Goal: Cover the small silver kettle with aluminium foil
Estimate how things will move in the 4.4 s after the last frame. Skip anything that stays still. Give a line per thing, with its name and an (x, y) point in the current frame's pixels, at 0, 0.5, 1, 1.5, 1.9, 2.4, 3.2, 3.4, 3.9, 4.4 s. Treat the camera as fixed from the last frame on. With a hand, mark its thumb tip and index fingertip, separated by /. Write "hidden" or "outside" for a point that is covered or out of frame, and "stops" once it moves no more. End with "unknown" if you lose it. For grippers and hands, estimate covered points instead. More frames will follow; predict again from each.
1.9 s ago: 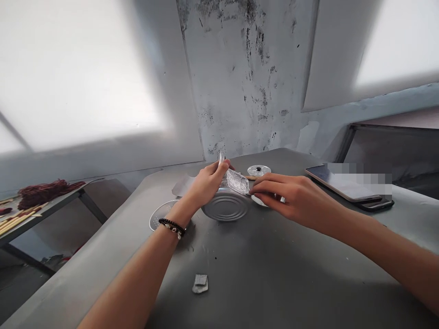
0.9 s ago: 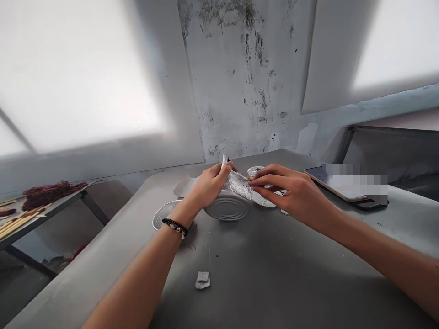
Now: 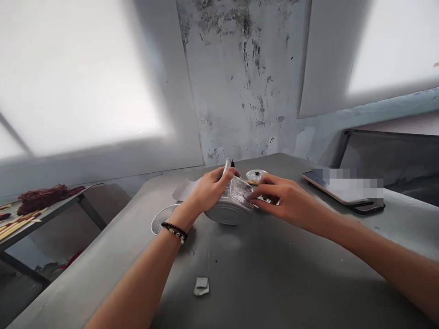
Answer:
small silver kettle with black handle: (231, 197) (233, 200) (234, 196) (234, 199) (233, 197) (232, 200) (243, 194) (245, 197) (246, 193) (247, 193)
small folded silver-grey scrap: hidden hidden (247, 199) (251, 192) (248, 203) (249, 202) (255, 188) (256, 185) (260, 176) (260, 182)
left hand: (235, 168)/(240, 179) (237, 169)/(241, 180) (238, 169)/(242, 180) (237, 168)/(241, 180) (237, 168)/(241, 180) (232, 164)/(240, 176) (249, 205)/(235, 167) (256, 202)/(240, 169) (256, 199)/(240, 169) (258, 202)/(243, 171)
right hand: (254, 199)/(251, 204) (256, 194)/(253, 198) (256, 202)/(254, 209) (259, 195)/(254, 199) (256, 205)/(255, 211) (254, 204)/(254, 208) (267, 179)/(265, 182) (265, 184)/(265, 188) (267, 181)/(265, 184) (265, 188)/(264, 190)

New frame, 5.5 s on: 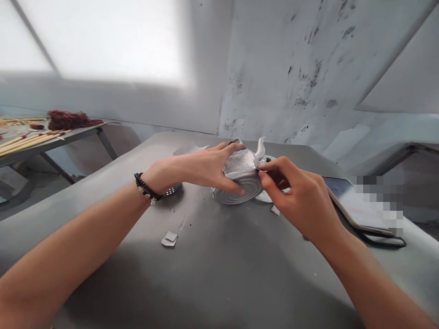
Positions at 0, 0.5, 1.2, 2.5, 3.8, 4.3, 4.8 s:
small folded silver-grey scrap: (257, 167) (251, 172) (253, 191) (249, 172) (262, 163) (259, 167) (254, 163)
left hand: (240, 191)/(248, 145) (244, 197)/(246, 153) (247, 207)/(256, 168) (248, 209)/(257, 161) (231, 201)/(250, 155) (223, 196)/(257, 156) (226, 195)/(260, 162)
right hand: (264, 175)/(262, 176) (260, 175)/(260, 179) (260, 189)/(267, 198) (252, 177)/(256, 188) (264, 171)/(261, 175) (267, 172)/(261, 172) (258, 173)/(253, 160)

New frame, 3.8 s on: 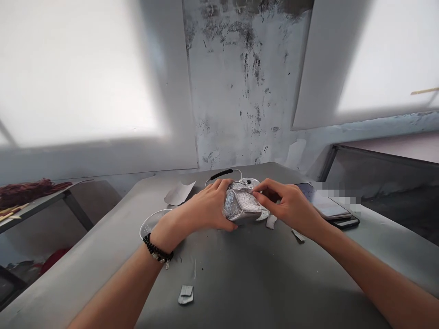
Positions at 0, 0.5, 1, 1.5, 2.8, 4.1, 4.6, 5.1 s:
small silver kettle with black handle: (241, 204) (240, 208) (242, 207) (246, 212) (245, 207) (245, 209) (246, 206) (248, 210)
small folded silver-grey scrap: (250, 191) (249, 195) (244, 193) (246, 199) hidden (245, 195) stops
left hand: (236, 230)/(239, 186) (228, 228)/(243, 186) (230, 226)/(247, 190) (231, 227)/(250, 194) (234, 228)/(242, 185) (232, 229)/(244, 188) stops
right hand: (253, 197)/(252, 201) (255, 197)/(251, 198) (249, 200)/(242, 191) (250, 201)/(248, 199) (259, 183)/(267, 189) (248, 194)/(258, 199) stops

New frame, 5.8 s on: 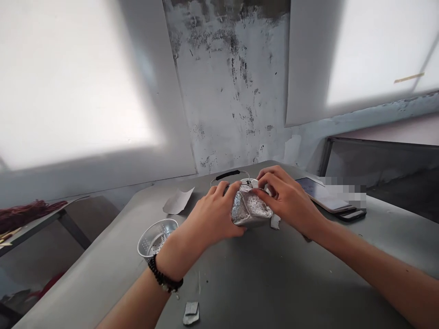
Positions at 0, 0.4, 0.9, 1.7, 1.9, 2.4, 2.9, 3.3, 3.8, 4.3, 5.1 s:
small silver kettle with black handle: (248, 206) (248, 204) (250, 207) (250, 206) (247, 203) (243, 206) (237, 203) (237, 205) (238, 208) (241, 210) (236, 212)
left hand: (242, 230)/(243, 184) (243, 229)/(245, 185) (243, 230)/(243, 185) (242, 230)/(243, 185) (245, 228)/(238, 185) (241, 229)/(237, 181) (239, 233)/(235, 183) (236, 232)/(235, 185) (231, 232)/(236, 188) (231, 234)/(240, 191) (227, 236)/(239, 190)
right hand: (254, 189)/(262, 193) (256, 186)/(263, 191) (253, 191)/(260, 194) (254, 190)/(260, 194) (262, 180)/(269, 184) (261, 184)/(267, 189) (252, 196)/(255, 199) (251, 190)/(260, 198) (255, 184)/(265, 192) (251, 193)/(265, 201) (263, 182)/(270, 187)

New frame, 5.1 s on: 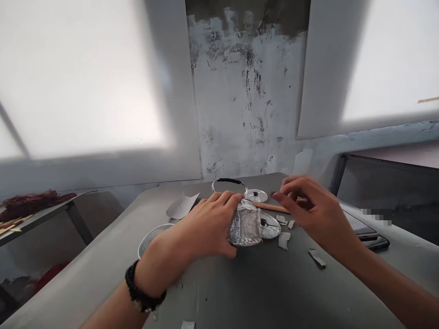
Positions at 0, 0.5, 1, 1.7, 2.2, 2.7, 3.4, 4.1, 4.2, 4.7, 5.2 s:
small silver kettle with black handle: (242, 225) (230, 240) (230, 234) (235, 231) (231, 231) (228, 224) (227, 223) (226, 220) stops
small folded silver-grey scrap: hidden hidden hidden (247, 217) (240, 229) (242, 219) (238, 242) (237, 235) (238, 240) (239, 235) (241, 233)
left hand: (230, 250)/(247, 201) (257, 256)/(250, 203) (238, 236)/(224, 193) (241, 250)/(222, 208) (240, 256)/(222, 214) (236, 251)/(220, 211) (241, 257)/(213, 202) (232, 249)/(212, 208) (232, 249)/(212, 207) (232, 246)/(213, 208) (232, 243)/(213, 206)
right hand: (274, 196)/(280, 202) (253, 219)/(259, 219) (256, 216)/(251, 215) (251, 222)/(249, 227) (251, 230)/(248, 236) (251, 231)/(247, 232) (244, 249)/(241, 252) (247, 244)/(243, 245) (246, 245)/(242, 247) (247, 240)/(245, 249) (247, 236)/(245, 241)

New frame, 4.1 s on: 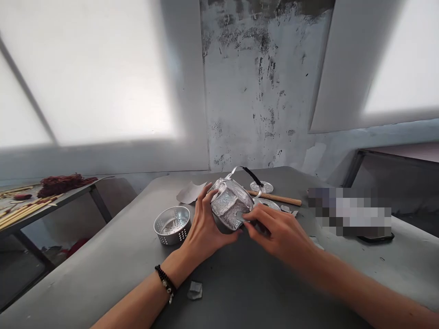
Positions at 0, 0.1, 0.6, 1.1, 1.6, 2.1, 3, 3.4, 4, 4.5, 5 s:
small silver kettle with black handle: (231, 205) (231, 205) (230, 204) (231, 202) (234, 207) (238, 207) (240, 208) (241, 207) (242, 207) (243, 205) (242, 210)
small folded silver-grey scrap: (241, 218) (241, 222) (243, 218) (245, 216) (243, 213) (249, 204) (246, 203) (246, 207) (257, 193) (250, 202) (252, 206)
left hand: (235, 230)/(219, 193) (236, 230)/(219, 193) (235, 228)/(220, 193) (236, 225)/(220, 192) (241, 230)/(224, 194) (246, 233)/(227, 195) (250, 234)/(229, 195) (248, 235)/(230, 196) (249, 233)/(230, 194) (251, 235)/(233, 195) (253, 237)/(234, 195)
right hand: (249, 225)/(246, 226) (248, 227)/(245, 228) (250, 222)/(248, 230) (250, 219)/(248, 224) (250, 217)/(246, 219) (254, 213)/(248, 213) (254, 216)/(246, 214) (253, 216)/(246, 217) (268, 202)/(257, 200) (256, 214)/(251, 211) (257, 210)/(255, 205)

